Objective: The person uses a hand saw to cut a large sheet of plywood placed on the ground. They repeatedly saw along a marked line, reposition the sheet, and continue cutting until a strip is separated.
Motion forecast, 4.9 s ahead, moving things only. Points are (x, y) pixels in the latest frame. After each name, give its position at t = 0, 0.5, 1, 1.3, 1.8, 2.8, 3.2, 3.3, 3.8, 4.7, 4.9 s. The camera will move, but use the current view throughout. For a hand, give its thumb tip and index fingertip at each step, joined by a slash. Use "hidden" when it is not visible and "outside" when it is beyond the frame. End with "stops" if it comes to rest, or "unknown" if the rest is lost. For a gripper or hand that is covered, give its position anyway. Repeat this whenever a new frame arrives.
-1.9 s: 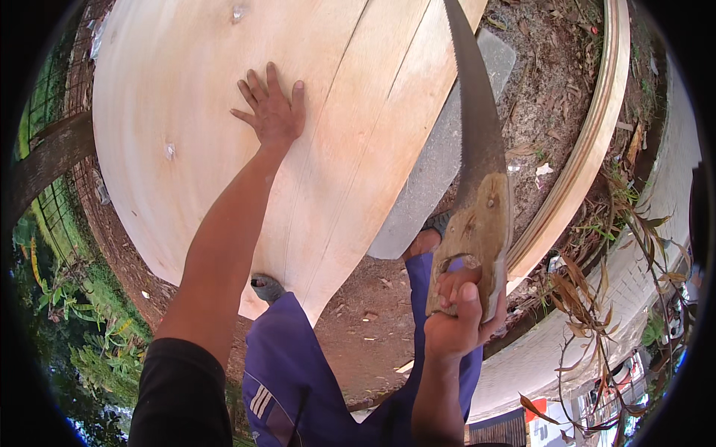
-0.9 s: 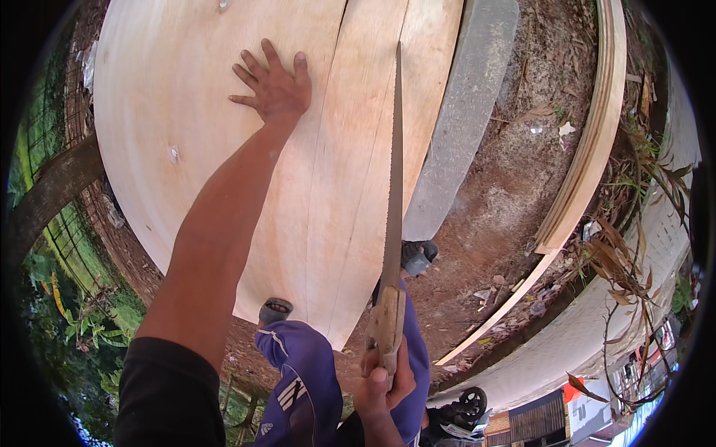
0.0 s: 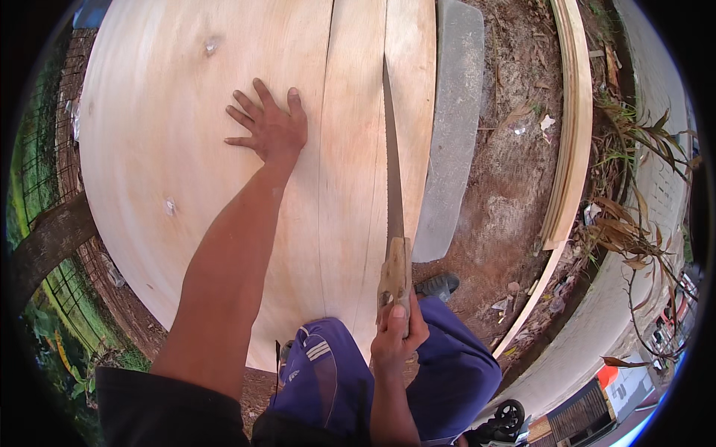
hand saw with wooden handle: (395, 207) (391, 177) (392, 177) (398, 101) (395, 100) (397, 107) (394, 130) (398, 118) (394, 128) (396, 128) (388, 231)
right hand: (399, 300)/(402, 273) (398, 251)/(402, 228) (402, 252)/(405, 232) (403, 156)/(405, 149) (398, 151)/(402, 142) (399, 163)/(403, 152) (400, 196)/(404, 181) (403, 183)/(405, 171) (400, 200)/(400, 185) (398, 192)/(399, 179) (388, 304)/(394, 279)

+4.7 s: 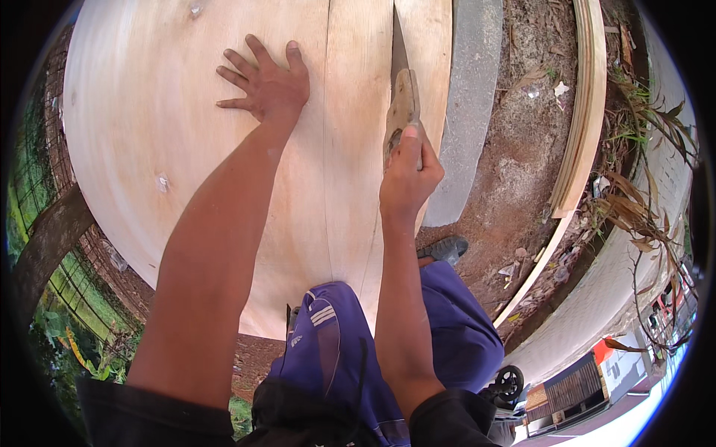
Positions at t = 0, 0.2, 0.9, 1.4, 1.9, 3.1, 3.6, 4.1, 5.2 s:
hand saw with wooden handle: (402, 83) (396, 194) (401, 89) (402, 103) (398, 110) (387, 215) (389, 206) (389, 202) (358, 244)
right hand: (406, 151)/(406, 137) (400, 274)/(404, 246) (405, 161)/(406, 145) (405, 165)/(402, 150) (404, 177)/(403, 161) (389, 290)/(395, 267) (389, 274)/(396, 254) (389, 266)/(394, 246) (368, 331)/(376, 305)

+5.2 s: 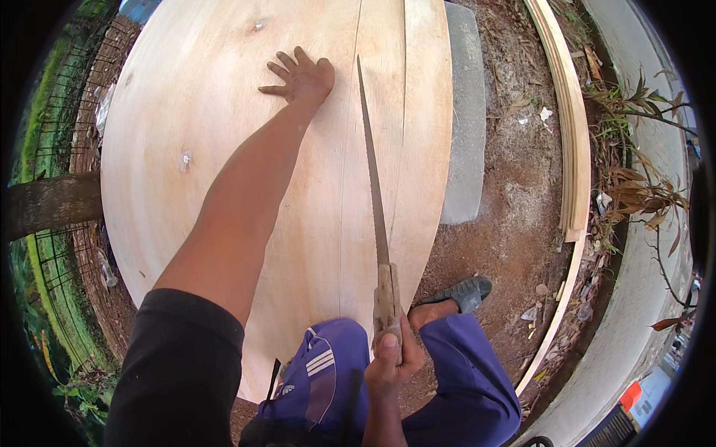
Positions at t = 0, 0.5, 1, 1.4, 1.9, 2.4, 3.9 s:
hand saw with wooden handle: (378, 218) (363, 204) (357, 123) (356, 151) (356, 144) (354, 137) (359, 104)
left hand: (321, 58)/(295, 47) (310, 81)/(294, 61) unknown
right hand: (387, 333)/(397, 306) (355, 318)/(371, 293) (360, 185)/(367, 179) (353, 240)/(365, 226) (351, 221)/(368, 214) (355, 199)/(369, 201) (360, 130)/(368, 136)

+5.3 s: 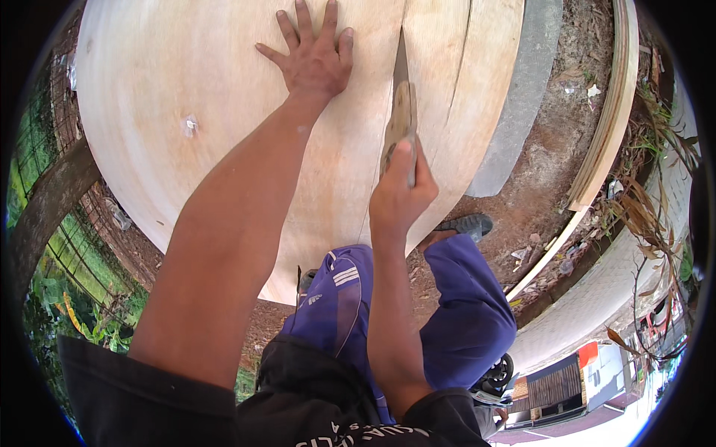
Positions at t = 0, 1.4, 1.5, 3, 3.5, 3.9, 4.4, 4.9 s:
hand saw with wooden handle: (403, 101) (395, 142) (394, 152) (382, 237) (382, 264) (382, 243) (383, 260) (383, 266)
right hand: (403, 146)/(404, 133) (392, 216)/(398, 197) (391, 226)/(396, 206) (377, 326)/(387, 301) (377, 363)/(390, 337) (377, 330)/(390, 308) (379, 342)/(393, 318) (379, 342)/(390, 320)

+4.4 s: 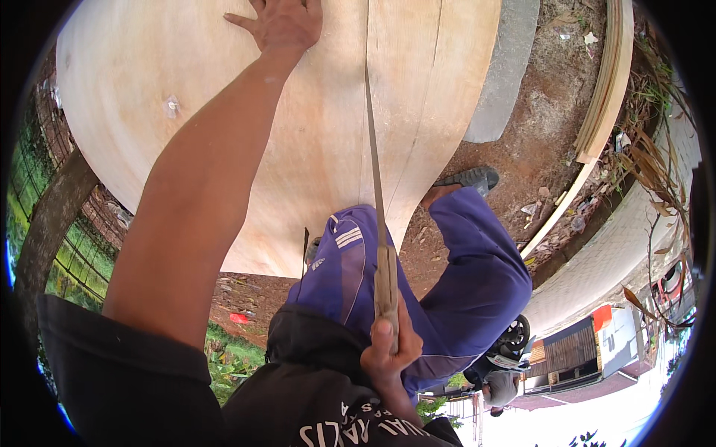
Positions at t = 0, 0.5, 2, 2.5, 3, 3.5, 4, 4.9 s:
hand saw with wooden handle: (380, 212) (380, 220) outside outside (512, 47) (524, 126) (473, 289) (305, 98)
left hand: outside outside outside outside (410, 172)/(407, 141) (415, 301)/(416, 296) (422, 320)/(431, 312) (422, 336)/(431, 338)
right hand: (381, 304)/(396, 277) (382, 304)/(393, 280) (532, 130)/(564, 101) (471, 95)/(494, 54) (501, 141)/(521, 99) (490, 204)/(517, 152) (479, 294)/(500, 262) (398, 157)/(380, 134)

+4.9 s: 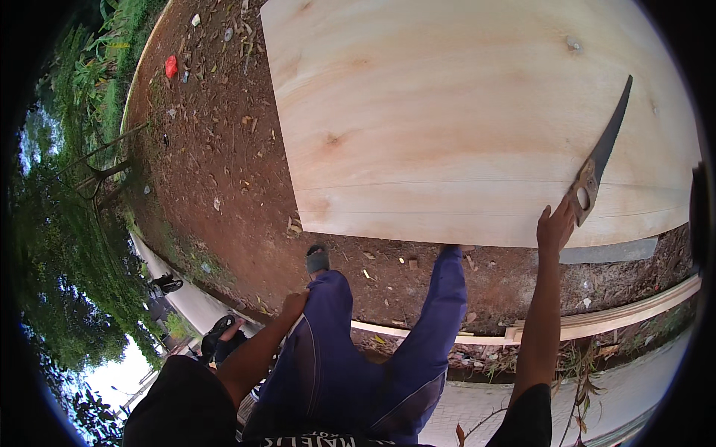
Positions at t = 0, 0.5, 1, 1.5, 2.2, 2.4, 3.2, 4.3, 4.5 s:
large plywood sheet: (470, 117) (428, 98) (431, 130) (417, 128) (448, 118) (450, 120) (452, 113) (507, 109) (532, 119)
left hand: (310, 287)/(304, 297) (292, 169)/(295, 174) (288, 138)/(296, 144) (266, 145)/(269, 151) (282, 128)/(285, 137) (281, 126)/(287, 134) (267, 123)/(270, 127) (363, 95)/(368, 103) (364, 96)/(367, 103)
right hand: (553, 209)/(569, 196) (452, 283)/(470, 285) (428, 226)/(449, 250) (426, 238)/(443, 263) (486, 257)/(474, 264) (489, 256)/(476, 263) (508, 261)/(493, 265) (532, 243)/(533, 253) (470, 250)/(470, 254)

